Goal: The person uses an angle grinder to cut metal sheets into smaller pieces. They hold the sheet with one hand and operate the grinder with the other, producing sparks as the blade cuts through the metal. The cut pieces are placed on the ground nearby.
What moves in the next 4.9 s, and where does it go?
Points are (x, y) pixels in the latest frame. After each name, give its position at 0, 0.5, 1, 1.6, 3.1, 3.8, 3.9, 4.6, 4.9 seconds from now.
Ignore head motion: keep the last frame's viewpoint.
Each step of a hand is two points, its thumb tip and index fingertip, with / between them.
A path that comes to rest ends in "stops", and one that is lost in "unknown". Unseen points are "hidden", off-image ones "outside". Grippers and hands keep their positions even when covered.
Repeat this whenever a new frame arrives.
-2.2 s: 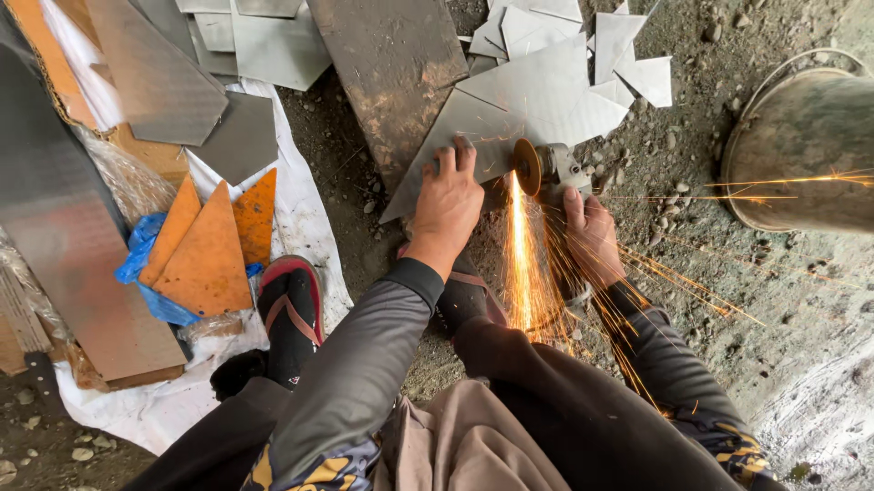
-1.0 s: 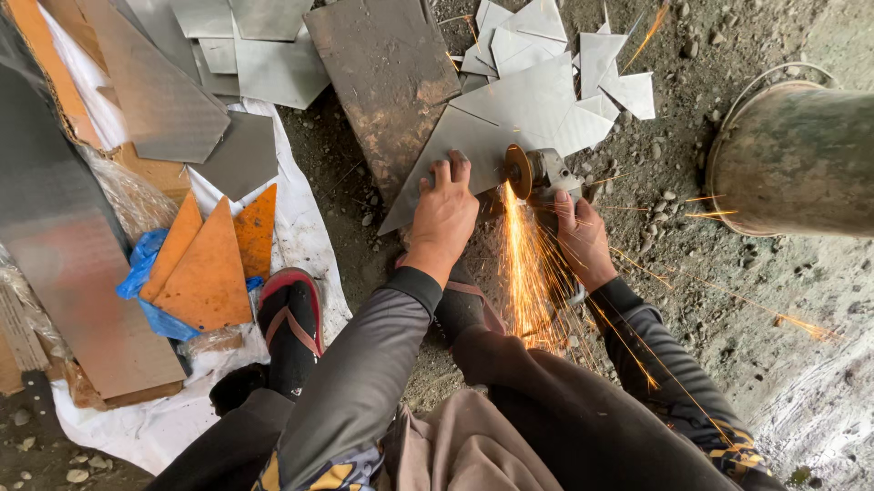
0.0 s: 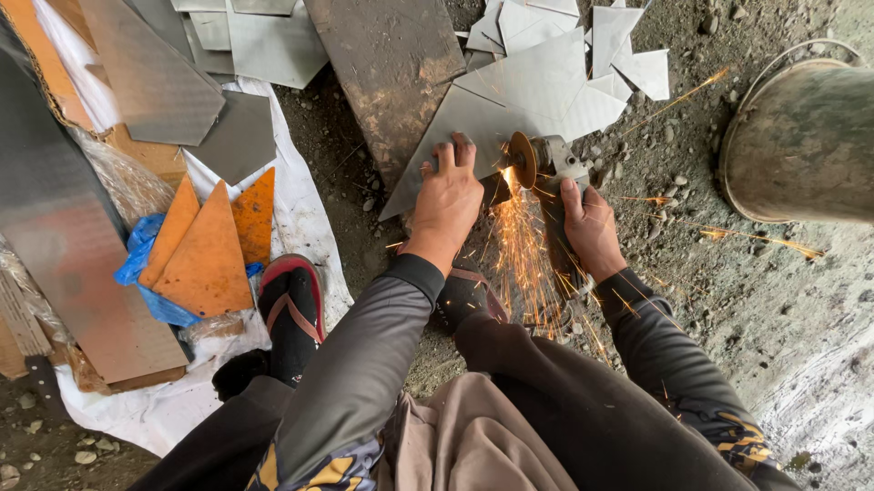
angle grinder: (559, 199) (561, 188) (562, 184) (563, 185) (564, 177) (562, 174) stops
right hand: (568, 181)/(576, 209) (570, 174)/(573, 199) (570, 169)/(572, 187) (572, 169)/(569, 183) (573, 159)/(570, 183) (574, 156)/(573, 180) stops

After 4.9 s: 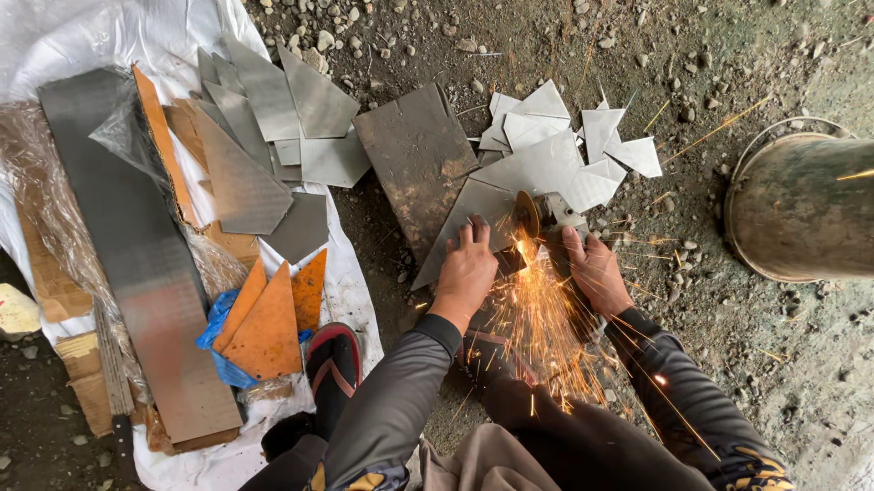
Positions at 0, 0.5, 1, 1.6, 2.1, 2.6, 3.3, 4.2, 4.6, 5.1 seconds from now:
angle grinder: (563, 247) (562, 247) (562, 243) (561, 241) (558, 242) (557, 241) (561, 243) (596, 292) (595, 288) (598, 304)
kite-shaped metal piece: (470, 218) (470, 219) (469, 217) (470, 216) (470, 218) (470, 219) (468, 221) (464, 228) (434, 227) (236, 199)
left hand: (480, 261)/(473, 251) (477, 264)/(474, 251) (477, 263)/(474, 249) (478, 262)/(473, 253) (475, 262)/(471, 249) (476, 262)/(473, 246) (481, 263)/(476, 234) (402, 284)/(401, 283) (388, 248)/(389, 248) (187, 157)/(189, 167)
right hand: (567, 232)/(576, 255) (567, 230)/(572, 253) (565, 228)/(573, 246) (566, 229)/(573, 236) (562, 226)/(566, 248) (562, 229)/(568, 238) (566, 224)/(572, 245) (615, 272)/(591, 286) (618, 270)/(598, 285) (621, 285)/(597, 300)

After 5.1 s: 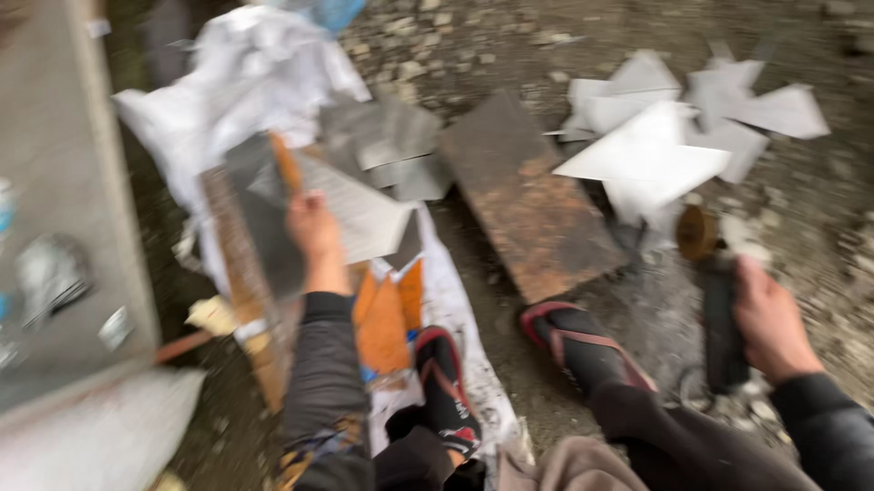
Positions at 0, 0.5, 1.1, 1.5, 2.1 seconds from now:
angle grinder: (721, 289) (732, 297) (725, 295) (679, 301) (668, 298)
notched star-like metal sheet: (642, 160) (641, 173) (567, 169) (551, 181) (549, 179)
left hand: (316, 182)/(318, 189) (617, 132)/(607, 128) (548, 194)/(549, 194) (535, 211)/(537, 213) (533, 211)/(533, 219)
right hand: (750, 265)/(722, 285) (761, 268)/(731, 288) (747, 263)/(725, 285) (691, 273)/(699, 300) (673, 274)/(675, 285)

